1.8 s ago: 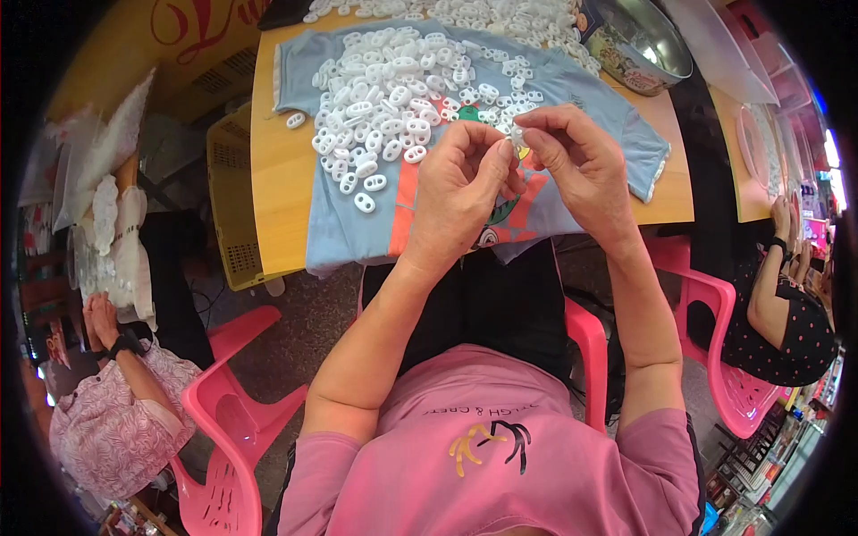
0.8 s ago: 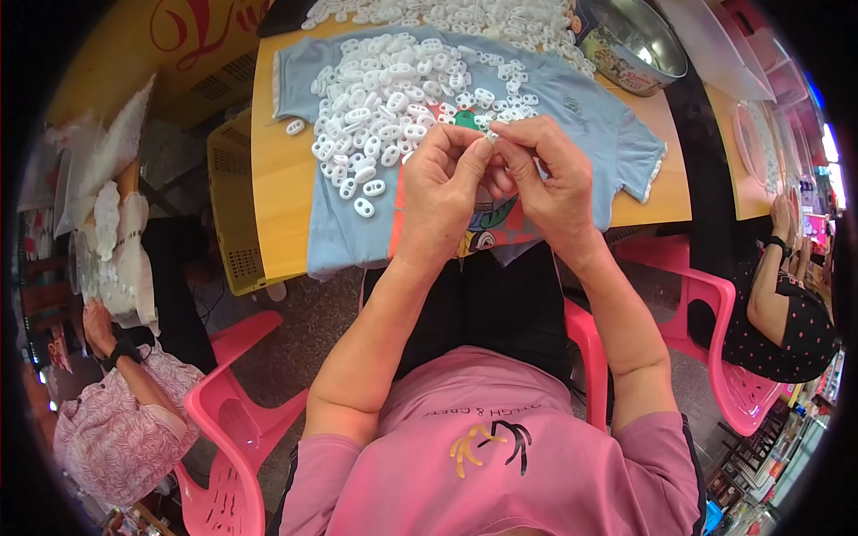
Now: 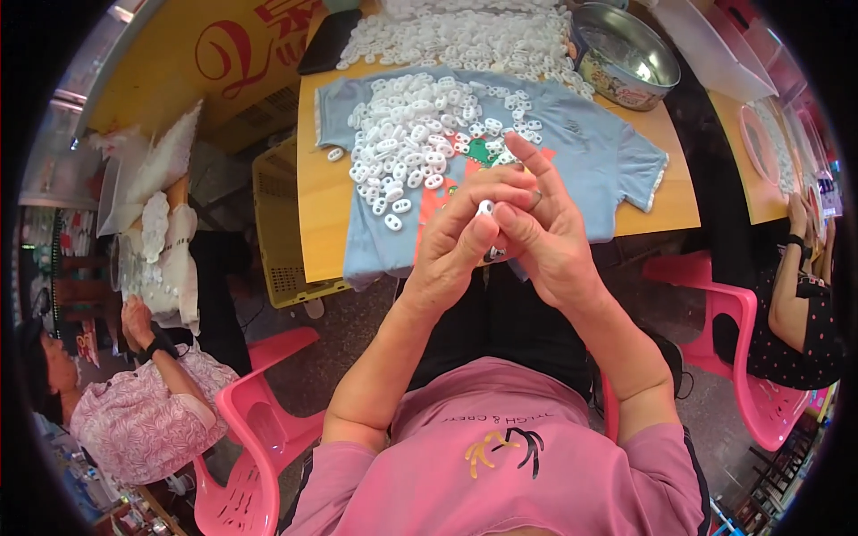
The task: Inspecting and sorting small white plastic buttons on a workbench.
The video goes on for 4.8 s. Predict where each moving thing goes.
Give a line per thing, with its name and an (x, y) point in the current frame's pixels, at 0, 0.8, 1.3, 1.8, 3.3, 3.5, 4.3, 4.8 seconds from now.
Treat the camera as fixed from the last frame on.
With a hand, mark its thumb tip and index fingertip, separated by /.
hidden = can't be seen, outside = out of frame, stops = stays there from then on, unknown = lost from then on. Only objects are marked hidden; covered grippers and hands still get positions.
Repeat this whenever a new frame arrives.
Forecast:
small white two-hole plastic button: (485, 209) (372, 226) (402, 208) (425, 208) (454, 189) (454, 191) (450, 193) (442, 203)
left hand: (484, 221)/(522, 193) (368, 233)/(403, 196) (383, 220)/(399, 209) (423, 219)/(419, 226) (438, 214)/(451, 220) stops
right hand: (507, 205)/(513, 141) (389, 222)/(407, 154) (416, 207)/(417, 169) (439, 213)/(430, 190) (467, 187)/(451, 172) (468, 187)/(452, 172) (467, 192)/(449, 177) (456, 209)/(442, 195)

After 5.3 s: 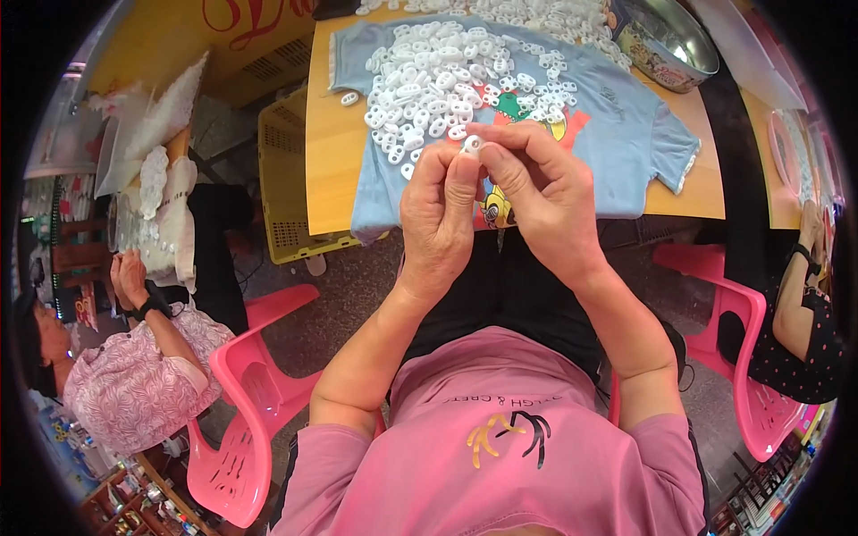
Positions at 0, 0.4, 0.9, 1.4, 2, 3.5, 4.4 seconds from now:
small white two-hole plastic button: (472, 146) (472, 155) (469, 166) (463, 184) (465, 166) (490, 146) (488, 146)
left hand: (469, 163)/(478, 171) (455, 162)/(483, 131) (437, 172)/(498, 130) (476, 210)/(509, 157) (470, 178)/(501, 143) (462, 155)/(473, 170) (466, 152)/(470, 171)
right hand: (489, 157)/(475, 133) (497, 152)/(495, 94) (493, 162)/(505, 84) (487, 183)/(513, 86) (488, 171)/(504, 91) (502, 135)/(481, 132) (503, 132)/(481, 130)

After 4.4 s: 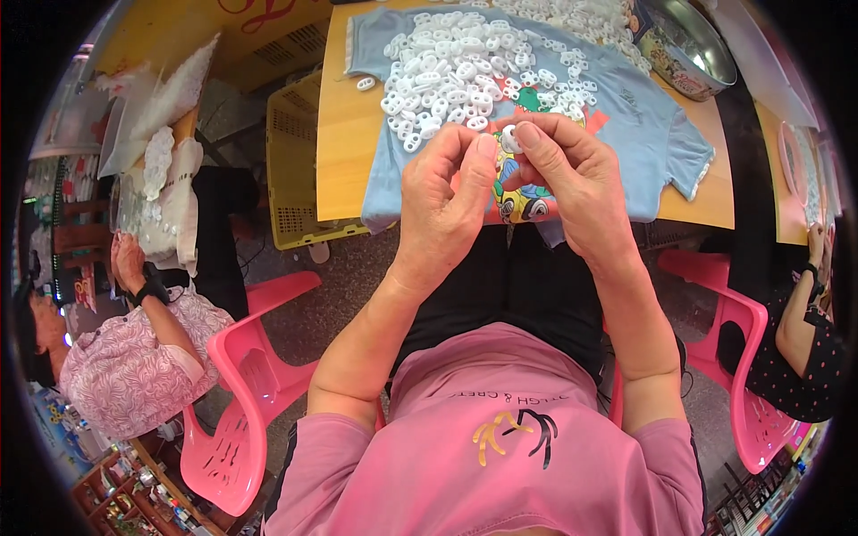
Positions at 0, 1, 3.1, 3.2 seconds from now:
small white two-hole plastic button: (511, 138) (506, 142) (475, 197) (473, 201)
left hand: (489, 143)/(491, 162) (497, 148)/(497, 165) (416, 250)/(507, 135) (416, 252)/(506, 134)
right hand: (528, 125)/(504, 121) (523, 137)/(498, 130) (485, 189)/(463, 185) (485, 190)/(462, 187)

